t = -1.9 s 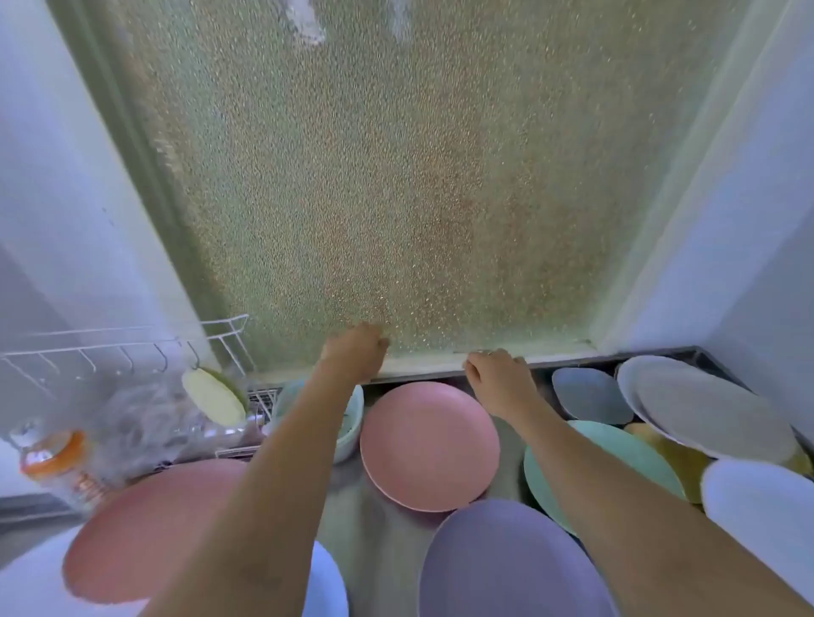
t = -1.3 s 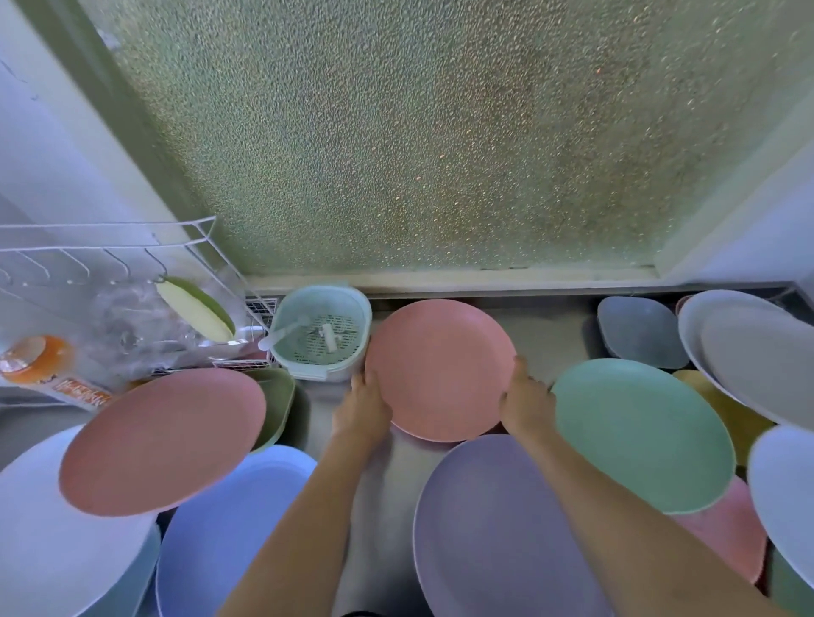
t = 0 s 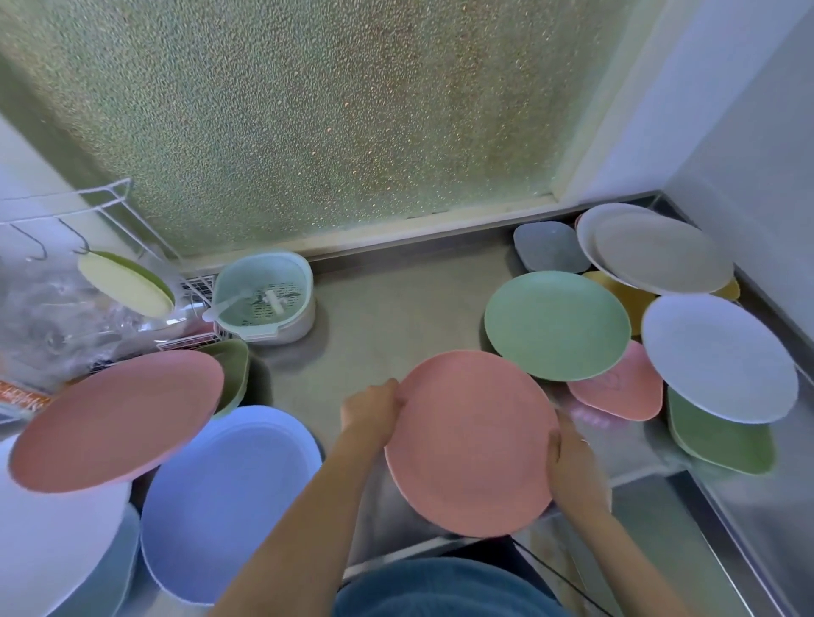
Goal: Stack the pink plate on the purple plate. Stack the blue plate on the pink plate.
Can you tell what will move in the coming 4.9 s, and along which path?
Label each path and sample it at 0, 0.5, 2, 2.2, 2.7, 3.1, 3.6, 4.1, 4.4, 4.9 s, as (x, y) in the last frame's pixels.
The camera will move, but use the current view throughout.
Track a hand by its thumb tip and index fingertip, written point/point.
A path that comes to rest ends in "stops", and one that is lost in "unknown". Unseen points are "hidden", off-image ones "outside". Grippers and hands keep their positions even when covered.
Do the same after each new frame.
large pink round plate: (472, 443) (419, 436) stops
smaller pink round plate: (117, 420) (117, 420) (295, 389) (370, 378) (415, 418) (413, 426) (418, 418) (424, 407) (421, 410) (426, 398)
left hand: (398, 392)/(392, 390) (329, 421)/(330, 406) (224, 452)/(217, 460) (285, 395)/(290, 428) (330, 451)/(316, 407) (324, 462)/(312, 411) (338, 448)/(324, 404) (350, 439)/(332, 393) (349, 435)/(332, 399) (197, 592)/(172, 584)
right hand: (556, 429)/(554, 413) (496, 406)/(494, 378) (365, 341)/(362, 344) (430, 344)/(425, 336) (470, 376)/(465, 342) (465, 373)/(453, 343) (467, 364)/(456, 334) (469, 359)/(458, 328) (466, 366)/(457, 327) (317, 432)/(300, 406)

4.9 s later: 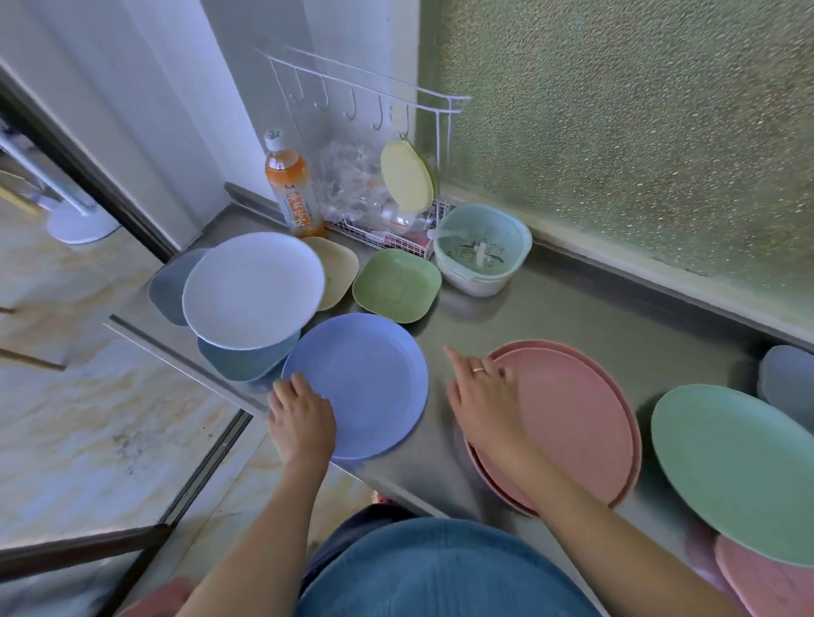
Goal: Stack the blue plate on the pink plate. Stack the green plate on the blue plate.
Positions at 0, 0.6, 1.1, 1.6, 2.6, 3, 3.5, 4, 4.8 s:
blue round plate: (357, 384) (364, 382) (531, 411) (544, 431) (568, 433) (568, 433) (568, 433) hidden hidden
green round plate: (744, 471) (744, 471) (744, 471) (744, 471) (737, 469) (738, 450) (619, 424) (612, 443) (614, 443)
left hand: (311, 411)/(302, 393) (300, 367)/(293, 394) (465, 363)/(445, 391) (479, 379)/(462, 389) (490, 377)/(480, 389) (499, 376)/(486, 392) (539, 381)/(527, 398) (551, 379)/(532, 380) (613, 411)/(628, 369)
right hand: (454, 377)/(452, 348) (442, 364)/(440, 341) (621, 415)/(619, 380) (636, 446)/(638, 400) (677, 491)/(670, 481) (706, 487)/(698, 473) (623, 504)/(597, 481) (637, 500)/(636, 468) (769, 561)/(806, 548)

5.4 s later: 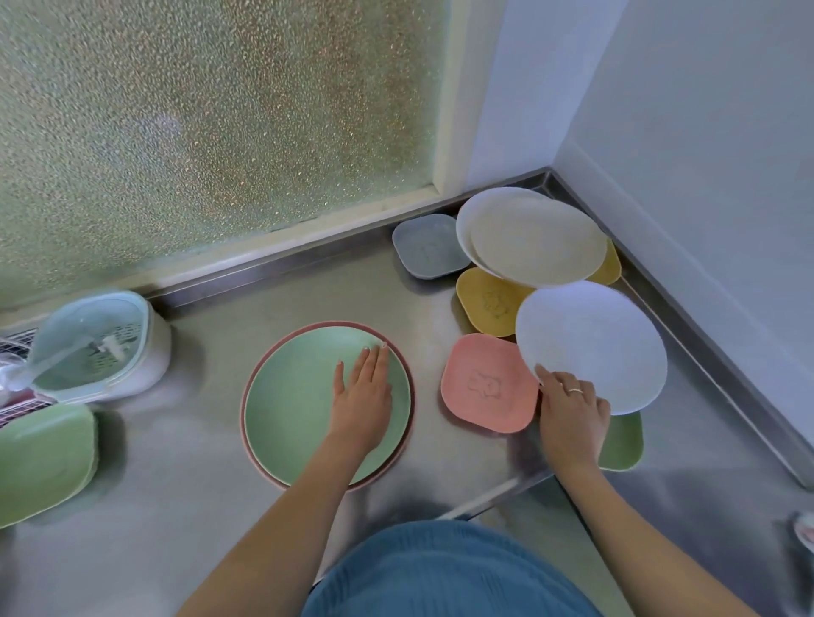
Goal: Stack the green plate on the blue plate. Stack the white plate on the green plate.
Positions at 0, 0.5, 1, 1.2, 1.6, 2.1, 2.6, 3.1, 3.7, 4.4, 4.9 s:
beige round plate: (538, 240) (540, 240) (522, 232) (433, 273) (327, 399) (334, 404) stops
white round plate: (591, 346) (591, 346) (591, 346) (591, 346) (591, 346) (591, 346) (591, 346) (591, 346) (585, 344) (419, 362) (341, 395)
left hand: (384, 378)/(379, 340) (377, 349)/(370, 322) (371, 339)/(367, 321) (318, 315)/(320, 310) (233, 407)/(240, 401) (255, 422)/(239, 391) (257, 424)/(241, 393) (255, 426)/(243, 394) (257, 425)/(245, 393) (258, 426)/(246, 390) (249, 401)/(251, 383)
right hand: (551, 403)/(544, 376) (535, 312)/(533, 286) (532, 285)/(519, 272) (466, 340)/(441, 325) (392, 445)/(372, 442) (384, 373)/(389, 334) (397, 383)/(391, 336) (507, 360)/(534, 327) (538, 387)/(529, 346) (408, 421)/(391, 399) (340, 451)/(318, 447)

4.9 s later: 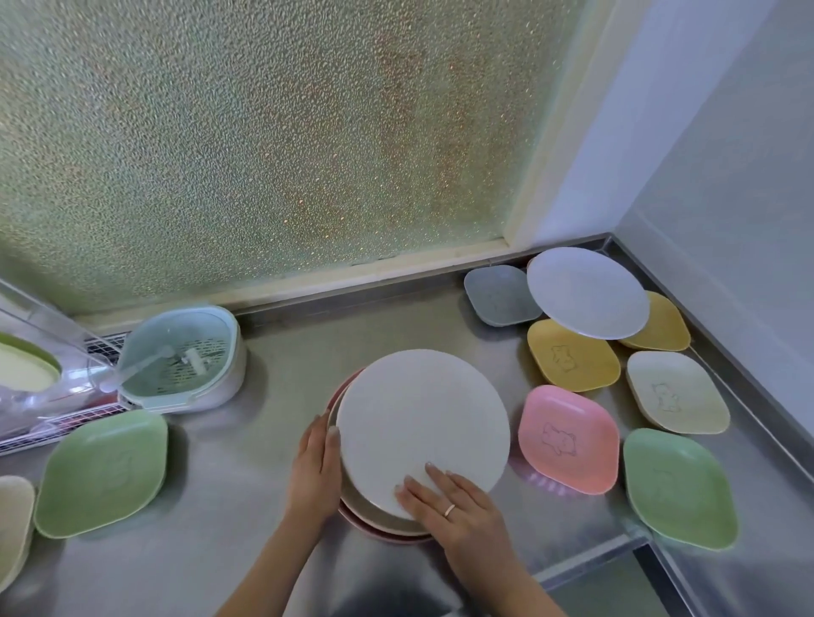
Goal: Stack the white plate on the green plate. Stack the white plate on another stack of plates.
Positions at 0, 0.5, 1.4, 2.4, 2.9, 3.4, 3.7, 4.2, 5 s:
large pink round plate: (404, 455) (404, 455) (404, 455) (404, 455) (404, 455) (404, 455) (404, 455) (432, 378) (322, 461)
white round plate: (424, 434) (412, 442) (409, 446) (444, 367) (444, 367) hidden hidden hidden hidden
white round plate: (588, 293) (588, 293) (588, 293) (589, 291) (518, 301) (455, 362) (454, 363) (431, 375) (222, 538)
left hand: (331, 430)/(329, 411) (338, 432)/(336, 412) (343, 435)/(333, 407) (389, 368)/(372, 353) (386, 366)/(372, 352) (391, 381)/(372, 353) (393, 386)/(370, 357) (371, 404)/(348, 379) (111, 608)/(90, 569)
right hand: (431, 493)/(403, 486) (423, 506)/(390, 498) (463, 448)/(463, 407) (572, 333)/(561, 303) (538, 347)/(509, 329) (480, 416)/(446, 405) (501, 360)/(498, 328) (485, 353)/(481, 345) (306, 491)/(309, 470)

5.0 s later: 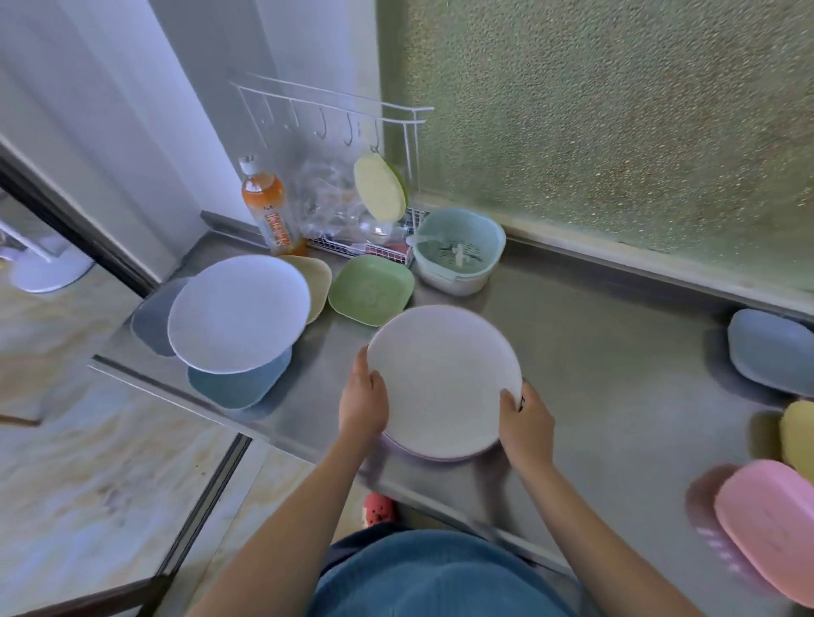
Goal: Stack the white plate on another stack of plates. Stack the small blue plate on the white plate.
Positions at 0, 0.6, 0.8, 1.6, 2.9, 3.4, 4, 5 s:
large pink round plate: (532, 381) (435, 381) stops
white round plate: (239, 313) (239, 313) (256, 313) (305, 305) (439, 374) stops
small light blue square plate: (239, 382) (239, 382) (239, 382) (239, 382) (239, 382) (243, 361) (262, 346) (433, 372)
left hand: (372, 373)/(366, 344) (278, 359)/(268, 334) (277, 365)/(263, 338) (209, 317)/(202, 319) (367, 365)/(357, 387) (213, 384)/(192, 387) (208, 379)/(207, 353) (380, 333)/(384, 328)
right hand: (509, 392)/(511, 380) (317, 335)/(306, 305) (297, 330)/(290, 323) (358, 304)/(356, 316) (520, 371)/(527, 351) (367, 355)/(354, 322) (319, 314)/(327, 306) (492, 357)/(496, 334)

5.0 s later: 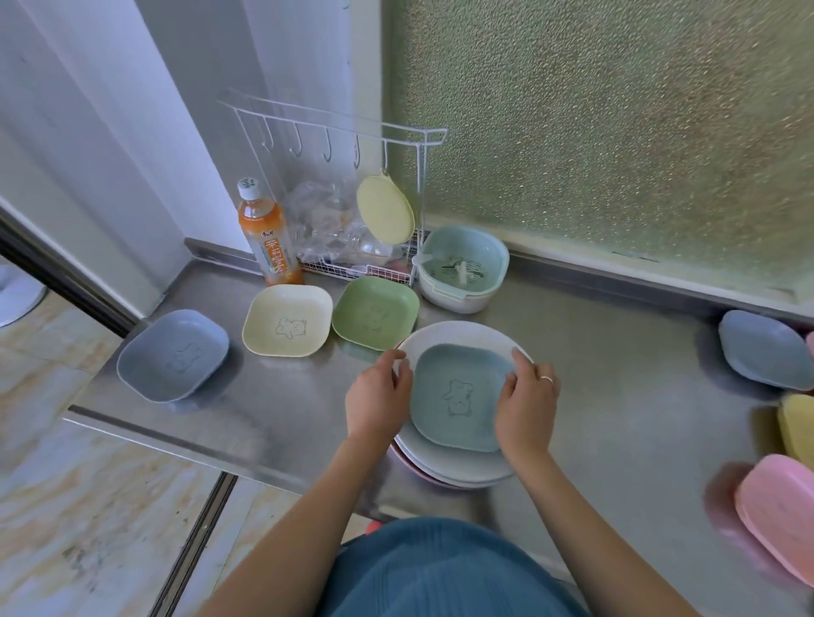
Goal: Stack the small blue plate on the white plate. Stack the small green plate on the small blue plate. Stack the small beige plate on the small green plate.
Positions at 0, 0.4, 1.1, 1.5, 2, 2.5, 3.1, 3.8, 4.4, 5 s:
small green square plate: (375, 313) (370, 304) (353, 288) (422, 276) (464, 385) (467, 433) (467, 433) hidden hidden hidden
small beige square plate: (287, 321) (287, 321) (281, 333) (286, 341) (343, 327) (392, 326) (469, 370) (463, 392) (462, 389) (422, 364)
left hand: (402, 360)/(403, 353) (316, 364)/(308, 341) (295, 381)/(293, 372) (299, 378)/(305, 378) (349, 355)/(344, 355) (406, 369)/(414, 362) (425, 361)/(404, 325) (411, 383)/(414, 339) (417, 366)/(415, 338) (344, 344)/(336, 323)
right hand: (515, 376)/(516, 351) (381, 327)/(370, 324) (369, 321)/(355, 323) (463, 331)/(444, 318) (485, 447)/(455, 431) (487, 354)/(485, 334) (520, 390)/(516, 365) (513, 408)/(530, 365) (515, 394)/(535, 370) (456, 355)/(464, 321)

